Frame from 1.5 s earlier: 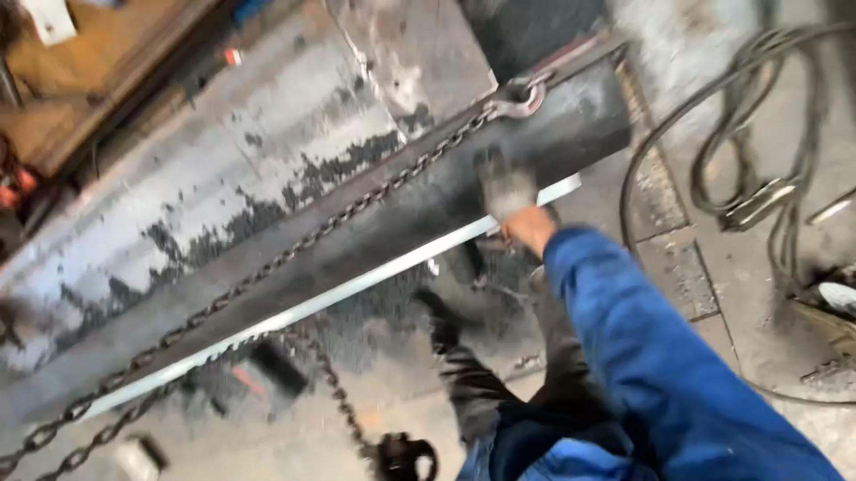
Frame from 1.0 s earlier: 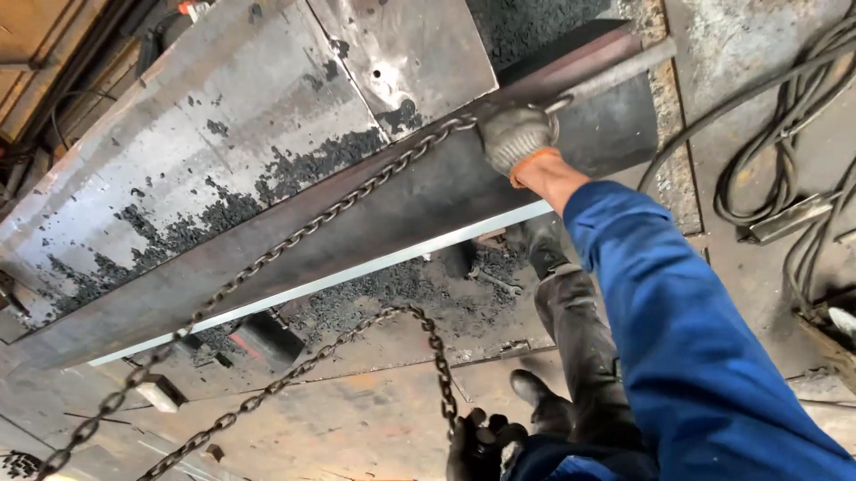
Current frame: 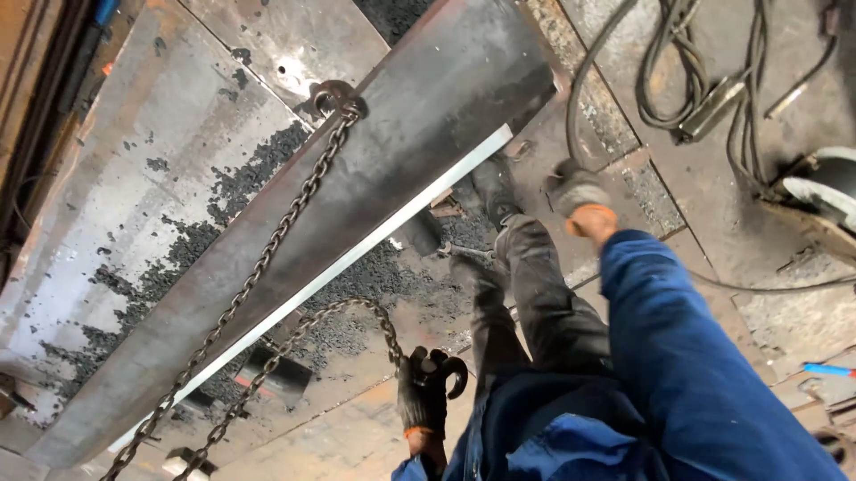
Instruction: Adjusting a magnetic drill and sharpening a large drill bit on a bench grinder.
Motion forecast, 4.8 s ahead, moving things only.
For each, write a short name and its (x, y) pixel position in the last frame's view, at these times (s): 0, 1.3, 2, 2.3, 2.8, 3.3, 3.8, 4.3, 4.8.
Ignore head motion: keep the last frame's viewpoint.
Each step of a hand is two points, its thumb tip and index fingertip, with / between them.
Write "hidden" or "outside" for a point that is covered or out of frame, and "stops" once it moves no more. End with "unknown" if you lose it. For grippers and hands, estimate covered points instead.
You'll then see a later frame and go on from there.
wrapped hoist remote control: (712, 110) (712, 110) (659, 222) (554, 370) outside outside outside outside outside
lifting chain with hook: (445, 373) (486, 419) (468, 380) (374, 310) stops
left hand: (430, 360)/(430, 353) (534, 393)/(526, 390) (500, 360)/(498, 359) (527, 396)/(521, 373) outside outside outside outside outside
right hand: (549, 176)/(559, 172) (660, 206)/(667, 207) (662, 243)/(664, 222) (575, 431)/(589, 377) outside outside outside outside outside

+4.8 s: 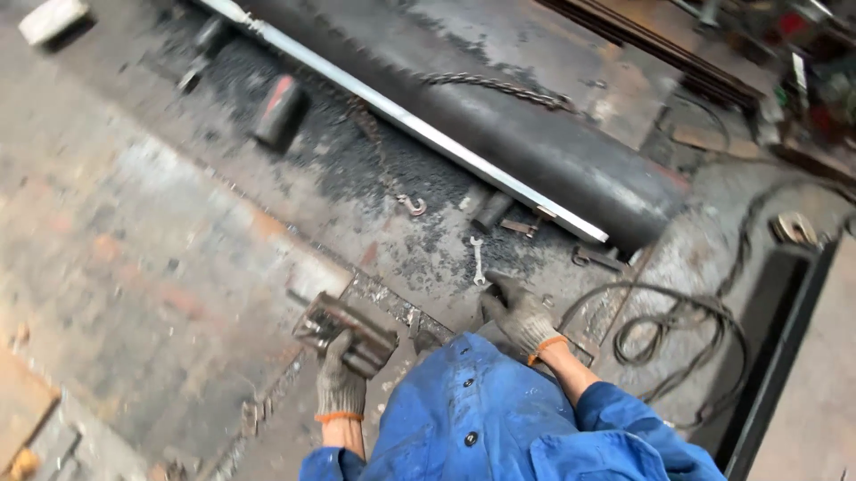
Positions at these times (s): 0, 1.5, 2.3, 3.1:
wrapped hoist remote control: (346, 334) (623, 192) (627, 103) (600, 65)
left hand: (350, 337)/(342, 320) (670, 151)/(656, 162) (664, 53)/(648, 63) (611, 35)/(604, 46)
right hand: (489, 296)/(495, 271) (780, 231)/(780, 229) (839, 51)/(842, 46) outside/(675, 3)

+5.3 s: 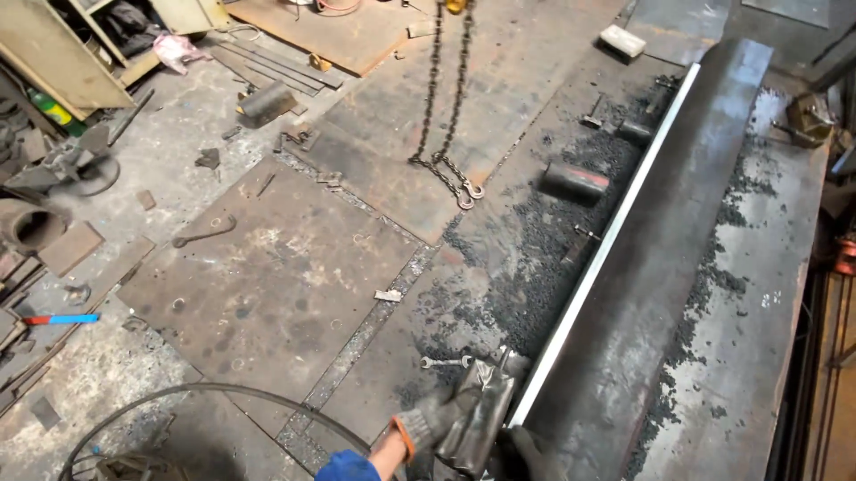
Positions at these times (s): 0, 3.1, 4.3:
wrapped hoist remote control: (481, 412) outside hidden
left hand: (475, 400)/(474, 405) outside outside
right hand: (516, 452)/(496, 454) (600, 136)/(594, 153) outside

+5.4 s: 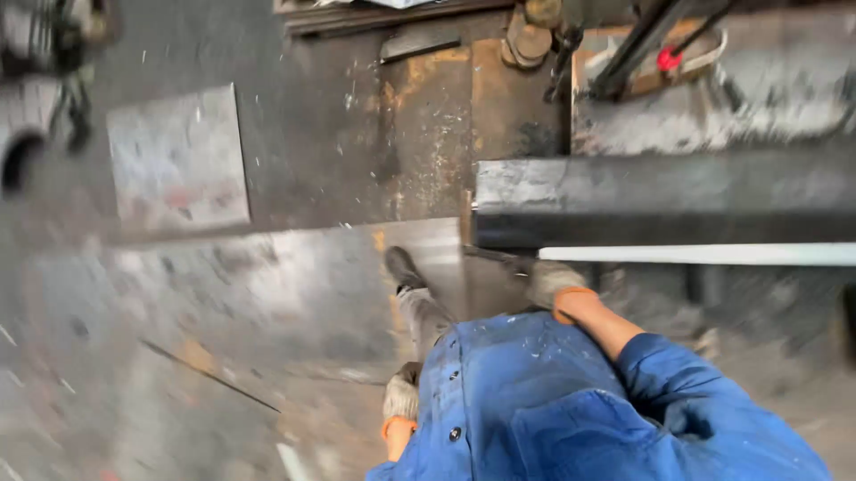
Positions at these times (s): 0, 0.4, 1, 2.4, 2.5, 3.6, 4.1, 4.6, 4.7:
L-shaped hex key: (490, 255) hidden hidden hidden (540, 34) (530, 36) stops
left hand: (507, 271)/(473, 257) outside (455, 67)/(468, 66) (523, 44)/(522, 54) (524, 43)/(525, 54) (526, 36)/(525, 49) (525, 43)/(524, 55) (527, 35)/(531, 45) (528, 36)/(527, 48)
right hand: (531, 287)/(514, 272) (429, 261)/(431, 265) (467, 39)/(475, 36) (566, 82)/(570, 68) (560, 71)/(568, 66) (561, 68)/(562, 62) (559, 65)/(559, 59) (558, 65)/(562, 58) (560, 69)/(564, 63)

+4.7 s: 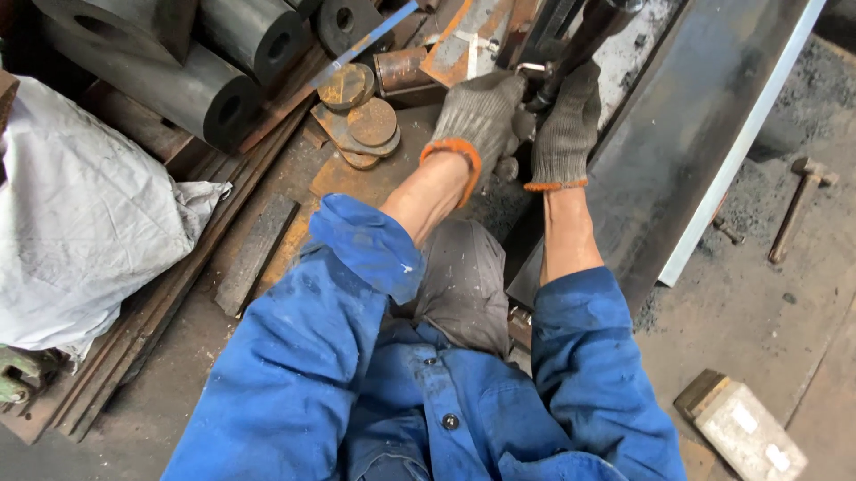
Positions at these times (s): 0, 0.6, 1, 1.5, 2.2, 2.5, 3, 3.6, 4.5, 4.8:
L-shaped hex key: (524, 69) (522, 71) (520, 73) (518, 74) (509, 79) (511, 78) (516, 78) (517, 97) (512, 103) (512, 103)
left hand: (517, 80)/(529, 99) (529, 71)/(532, 98) (525, 67)/(534, 83) (504, 98)/(515, 78) (508, 99)/(518, 76) (510, 96)/(510, 71) (524, 109)/(530, 84) (518, 118)/(515, 90) (519, 127)/(516, 100) (493, 123)/(503, 129)
right hand: (587, 76)/(556, 72) (575, 78)/(566, 58) (576, 75)/(563, 57) (576, 83)/(577, 61) (578, 77)/(543, 68) (591, 72)/(555, 60) (593, 88)/(562, 82) (568, 98)/(551, 89) (556, 96)/(537, 90) (549, 91)/(538, 86)

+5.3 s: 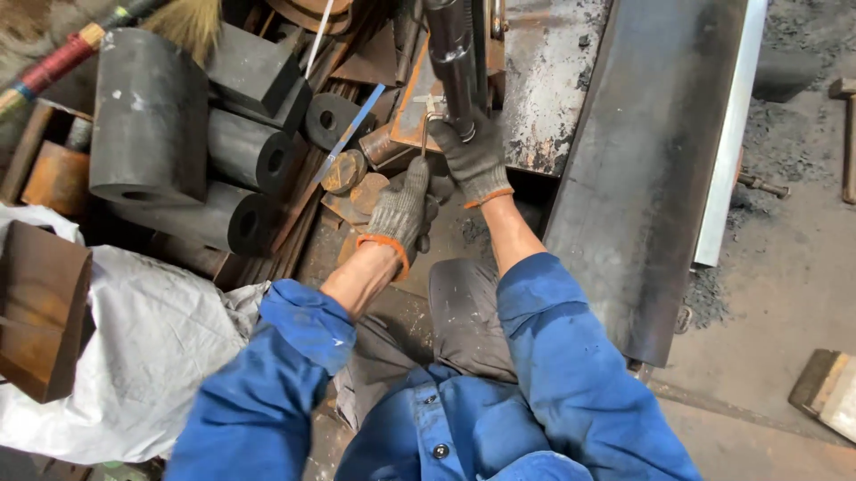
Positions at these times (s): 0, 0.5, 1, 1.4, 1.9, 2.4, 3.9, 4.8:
L-shaped hex key: (425, 132) (425, 127) (364, 21) hidden hidden hidden hidden hidden
large twist drill bit: hidden hidden (475, 169) (509, 177) (620, 182) hidden hidden hidden
left hand: (420, 156)/(436, 194) (414, 142)/(414, 183) (417, 49)/(414, 33) (426, 80)/(412, 73) (437, 88)/(413, 78) unknown
right hand: (428, 127)/(441, 115) (419, 131)/(441, 136) (448, 162)/(460, 156) (472, 181)/(476, 192) (683, 162)/(630, 165) unknown

